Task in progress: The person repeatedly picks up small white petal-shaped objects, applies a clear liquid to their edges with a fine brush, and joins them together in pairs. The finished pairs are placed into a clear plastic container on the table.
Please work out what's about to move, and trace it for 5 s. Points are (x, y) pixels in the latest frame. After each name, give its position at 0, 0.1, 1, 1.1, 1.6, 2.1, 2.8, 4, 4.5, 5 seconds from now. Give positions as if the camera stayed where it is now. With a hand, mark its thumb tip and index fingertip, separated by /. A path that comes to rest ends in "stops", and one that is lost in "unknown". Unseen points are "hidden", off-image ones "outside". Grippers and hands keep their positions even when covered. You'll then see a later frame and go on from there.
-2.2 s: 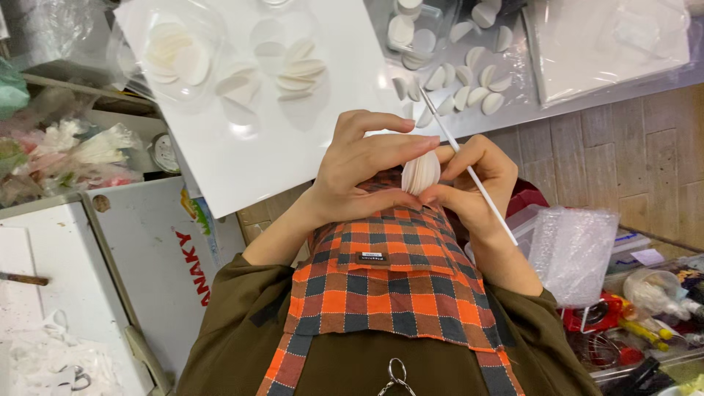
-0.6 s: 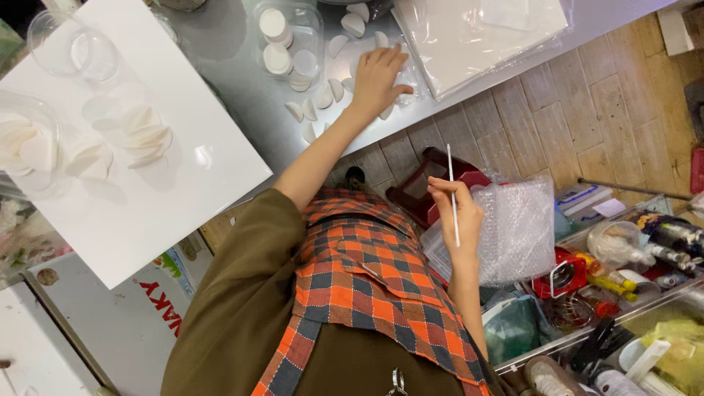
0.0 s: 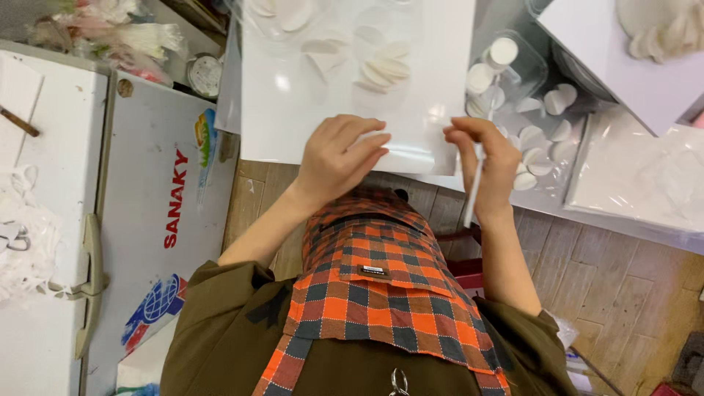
thin white paintbrush: (474, 187) (399, 117) (253, 79) (267, 78) (334, 90) (337, 78) outside (279, 1) (312, 30) (301, 19)
folded white paper petal: hidden hidden (199, 48) (209, 54) (280, 84) (287, 56) (220, 6) (229, 16) (250, 17) outside
left hand: (385, 151)/(384, 138) (311, 120)/(305, 110) (184, 33)/(173, 16) (193, 35)/(186, 19) (256, 72)/(270, 59) (270, 88)/(262, 68) (206, 20)/outside (196, 0)/(244, 15) (219, 6)/(261, 14) (201, 8)/outside
right hand: (455, 133)/(459, 126) (369, 107)/(379, 94) (225, 63)/(236, 59) (235, 67)/(249, 63) (305, 87)/(310, 84) (299, 67)/(310, 38) outside (261, 5)/(270, 4) (277, 9)/(296, 20) outside

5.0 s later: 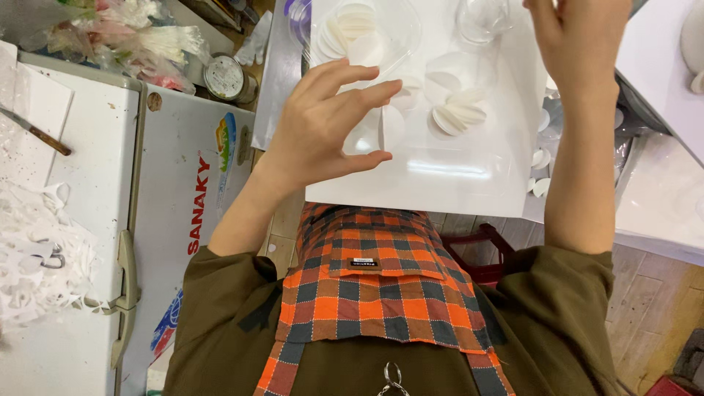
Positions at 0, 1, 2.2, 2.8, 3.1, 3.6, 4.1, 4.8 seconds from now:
thin white paintbrush: (527, 192) (497, 163) (487, 164) (481, 164) (483, 162) (484, 162) (479, 164) (461, 154)
folded white paper petal: (391, 126) hidden (436, 169) (427, 157) (431, 157) (430, 161) (432, 165) (417, 170)
left hand: (387, 149)/(397, 87) (374, 159)/(416, 111) (374, 112)/(368, 110) (416, 165)/(404, 168) (421, 167)/(408, 171) (423, 169)/(418, 153) (424, 164)/(405, 143) (356, 75)/(350, 70)
right hand: outside/(544, 2) (443, 157)/(440, 141) (451, 166)/(467, 168) (440, 161)/(456, 163) (441, 160)/(459, 162) (438, 163)/(458, 167) (435, 163)/(454, 158) (427, 157)/(437, 146)

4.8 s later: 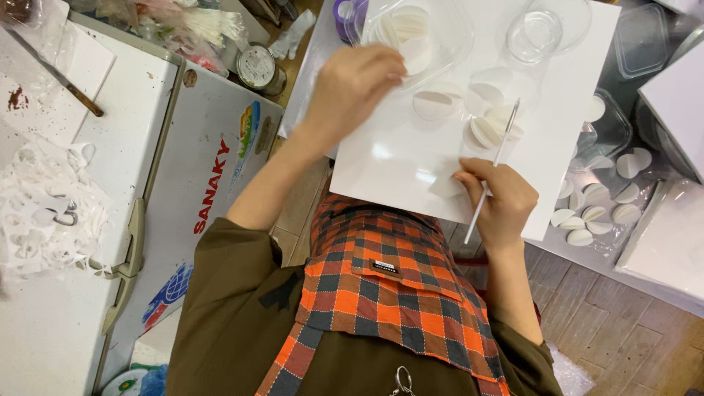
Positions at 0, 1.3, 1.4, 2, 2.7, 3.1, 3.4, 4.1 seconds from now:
thin white paintbrush: (492, 173) (495, 172) (500, 176) (499, 189) (503, 190) (511, 186) (503, 184) (521, 183)
folded white paper petal: (445, 181) (424, 186) stops
folded white paper petal: (414, 55) (451, 159) (454, 162) (462, 189) (458, 185) (460, 188) (463, 195) (472, 171)
left hand: (403, 80)/(397, 74) (455, 152)/(448, 134) (458, 151)/(452, 137) (459, 182)/(459, 171) (455, 177)/(454, 167) (448, 182)/(458, 166) (447, 178)/(453, 172) (449, 209)/(470, 185)
right hand: (457, 170)/(469, 161) (458, 175)/(463, 159) (474, 169)/(467, 160) (493, 197)/(472, 182) (476, 196)/(473, 184) (478, 189)/(476, 180) (494, 195)/(475, 181) (482, 183)/(496, 166)

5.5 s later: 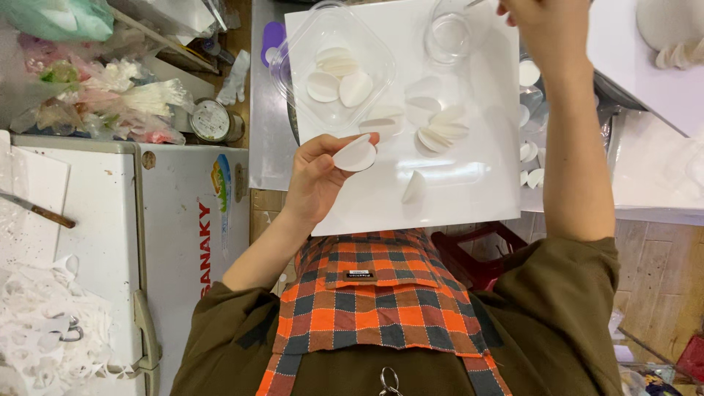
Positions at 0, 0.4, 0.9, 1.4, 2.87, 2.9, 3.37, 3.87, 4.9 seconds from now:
thin white paintbrush: hidden outside (547, 124) (507, 215) (479, 221) (478, 221) (479, 214) (477, 199) hidden
folded white paper petal: (354, 154) (358, 150) (382, 153) (402, 184) (430, 202) (430, 202) (437, 194) (426, 204) hidden
left hand: (331, 158)/(350, 149) (333, 155)/(354, 146) (351, 151)/(380, 148) (372, 178)/(400, 172) (412, 214)/(421, 191) (412, 214)/(421, 191) (414, 209)/(429, 188) (431, 206)/(427, 197) (390, 176)/(396, 159)

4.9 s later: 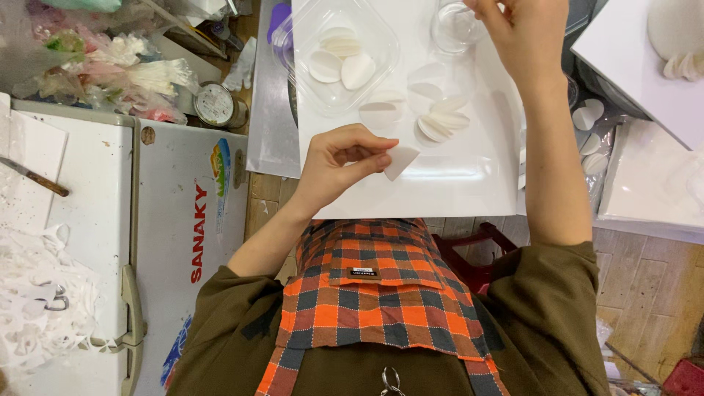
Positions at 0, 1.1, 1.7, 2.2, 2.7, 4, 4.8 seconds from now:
thin white paintbrush: hidden (472, 216) (491, 212) (498, 211) (465, 182) (479, 173) (486, 162)
folded white paper petal: (400, 163) (386, 146) (391, 151) (394, 160) (418, 180) (445, 173) (437, 142)
folded white paper petal: hidden hidden hidden hidden (433, 189) (445, 173) (437, 142)
folded white paper petal: hidden hidden hidden hidden hidden (362, 61) (435, 140)
left hand: (385, 161)/(393, 144) (373, 145)/(381, 130) (375, 149)/(383, 133) (382, 158)/(391, 143) (400, 164)/(397, 155) (355, 66)/(346, 56) (424, 135)/(417, 138)

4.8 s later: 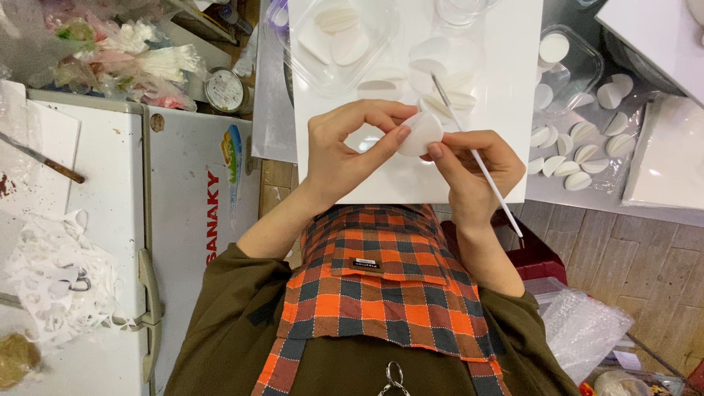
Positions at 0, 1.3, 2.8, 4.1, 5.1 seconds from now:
thin white paintbrush: (476, 155) (459, 167) (494, 180) (567, 249) (601, 231)
folded white paper petal: (420, 133) (410, 162) (445, 176) (533, 245) (602, 210)
folded white paper petal: (420, 133) (410, 162) (445, 176) (533, 245) (602, 210)
folded white paper petal: (418, 131) (410, 162) (445, 176) (530, 244) (602, 210)
left hand: (403, 127)/(396, 129) (415, 164)/(416, 136) (444, 198)/(455, 156) (519, 278)/(564, 237) (564, 260)/(603, 240)
right hand: (434, 145)/(445, 141) (425, 164)/(434, 154) (448, 184)/(473, 174) (535, 260)/(551, 248) (601, 196)/(615, 210)

